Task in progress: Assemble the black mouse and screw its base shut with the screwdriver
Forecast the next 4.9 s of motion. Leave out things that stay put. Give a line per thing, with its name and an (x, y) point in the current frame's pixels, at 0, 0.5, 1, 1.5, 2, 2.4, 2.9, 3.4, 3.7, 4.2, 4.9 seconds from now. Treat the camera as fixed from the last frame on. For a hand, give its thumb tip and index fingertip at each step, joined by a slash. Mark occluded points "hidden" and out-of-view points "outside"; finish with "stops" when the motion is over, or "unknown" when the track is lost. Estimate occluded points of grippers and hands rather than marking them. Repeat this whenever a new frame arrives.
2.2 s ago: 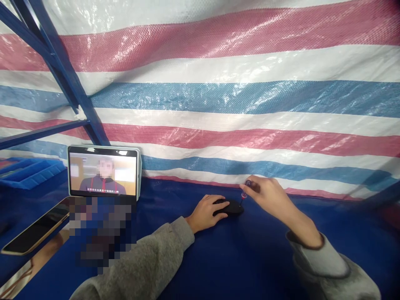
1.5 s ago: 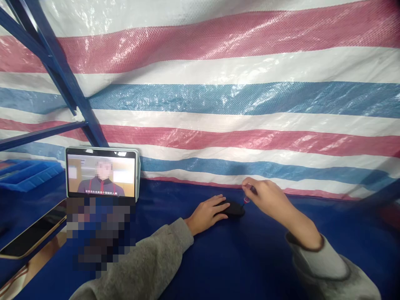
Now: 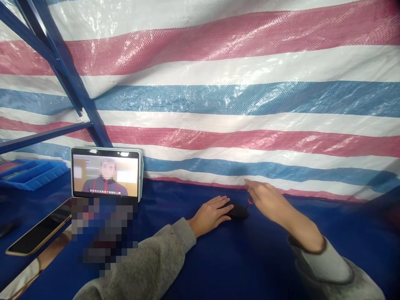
right hand: (251, 188)/(243, 181) (251, 190)/(236, 181) (243, 189)/(242, 179) (244, 186)/(246, 189) (250, 186)/(249, 191) (251, 188)/(248, 194) (249, 189)/(246, 193) (247, 189)/(245, 192) stops

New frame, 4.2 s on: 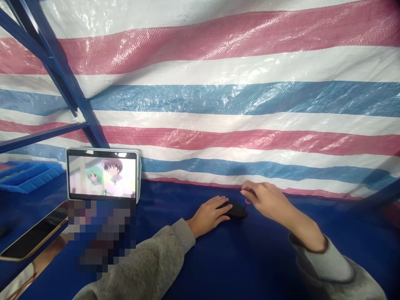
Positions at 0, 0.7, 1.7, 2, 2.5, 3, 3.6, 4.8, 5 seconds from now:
small red-and-clear screwdriver: (248, 200) (247, 200) (246, 200) (247, 201) (248, 200) (248, 200) (253, 195) (223, 229) (223, 229)
black mouse base: (233, 211) (233, 211) (233, 211) (233, 211) (233, 210) (232, 210) (231, 208) (223, 207) (223, 206)
left hand: (230, 219)/(234, 207) (230, 219)/(233, 206) (230, 219)/(233, 206) (230, 219)/(233, 206) (230, 219)/(232, 206) (230, 218)/(233, 206) (225, 216)/(230, 203) (215, 204)/(219, 202) (215, 204)/(219, 203)
right hand: (243, 189)/(244, 194) (243, 188)/(244, 191) (243, 189)/(241, 188) (245, 189)/(242, 186) (242, 188)/(243, 190) (246, 188)/(244, 190) (255, 186)/(251, 188) (230, 205)/(227, 199) (229, 207)/(226, 200)

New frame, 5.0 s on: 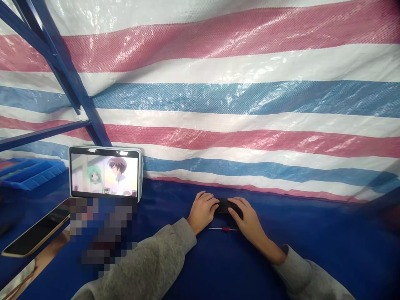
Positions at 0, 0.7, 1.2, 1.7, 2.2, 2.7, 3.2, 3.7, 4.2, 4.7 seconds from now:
small red-and-clear screwdriver: (225, 229) (225, 229) (225, 229) (225, 229) (225, 229) (225, 229) (225, 229) (226, 231) (240, 189) (242, 196)
left hand: (217, 204)/(221, 204) (217, 205)/(221, 207) (218, 205)/(221, 207) (217, 205)/(221, 207) (217, 205)/(220, 207) (224, 214)/(227, 203) (228, 219)/(230, 202) (226, 214)/(231, 202) stops
right hand: (231, 208)/(228, 201) (230, 208)/(227, 201) (230, 208)/(228, 201) (231, 208)/(227, 201) (230, 209)/(227, 201) (235, 215)/(228, 200) (232, 205)/(231, 198) (244, 234)/(238, 231) (244, 179)/(246, 185) (242, 189)/(243, 196)

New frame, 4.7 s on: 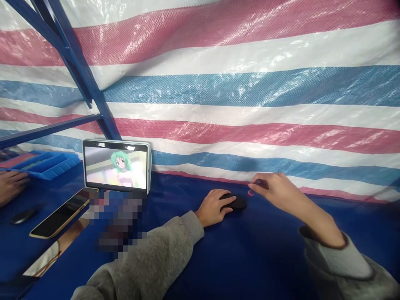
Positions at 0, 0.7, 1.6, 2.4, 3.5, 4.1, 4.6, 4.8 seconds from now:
right hand: (252, 184)/(253, 190) (252, 184)/(241, 183) (254, 182)/(247, 183) (253, 185)/(242, 182) (254, 182)/(242, 179) (255, 181)/(243, 173) (252, 183)/(242, 180) (256, 184)/(242, 180)

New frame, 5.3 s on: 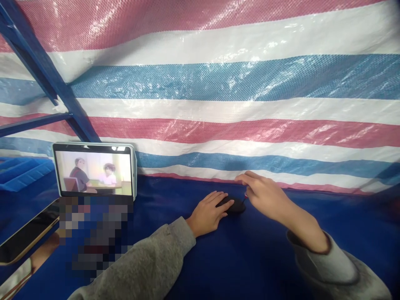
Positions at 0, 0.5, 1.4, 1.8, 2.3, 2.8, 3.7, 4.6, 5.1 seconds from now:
small red-and-clear screwdriver: (246, 196) (246, 196) (246, 197) (244, 196) (247, 191) (229, 222) (220, 227) stops
black mouse base: (232, 205) (232, 206) (232, 206) (231, 205) (231, 205) (224, 205) (223, 210) stops
left hand: (227, 213)/(235, 203) (226, 214)/(234, 202) (227, 214)/(235, 203) (226, 213)/(235, 202) (226, 213)/(234, 202) (222, 211)/(230, 197) (221, 200)/(223, 191) (223, 219)/(221, 187) (217, 197)/(218, 182)
right hand: (250, 186)/(237, 183) (247, 184)/(237, 180) (243, 183)/(237, 181) (243, 183)/(237, 181) (248, 183)/(239, 179) (241, 219)/(228, 217) (227, 209)/(227, 194) (227, 212)/(226, 197) (233, 200)/(230, 189)

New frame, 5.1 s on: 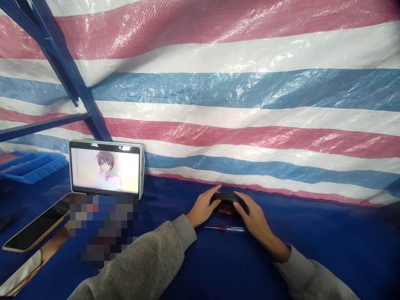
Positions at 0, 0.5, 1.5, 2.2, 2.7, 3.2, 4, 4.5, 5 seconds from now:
black mouse top shell: (228, 198) (228, 195) (227, 190) stops
green and brown circuit board: (226, 210) (226, 210) (230, 201) stops
left hand: (221, 200)/(222, 185) (219, 199)/(219, 182) (227, 203)/(228, 194) (222, 202)/(229, 193) (223, 201)/(228, 192) (227, 206)/(229, 193) stops
right hand: (236, 203)/(233, 193) (239, 203)/(234, 193) (234, 207)/(232, 194) (235, 205)/(236, 193) (237, 204)/(235, 197) (238, 204)/(237, 210) (239, 204)/(237, 211) (238, 204)/(237, 211) (239, 207)/(237, 194)

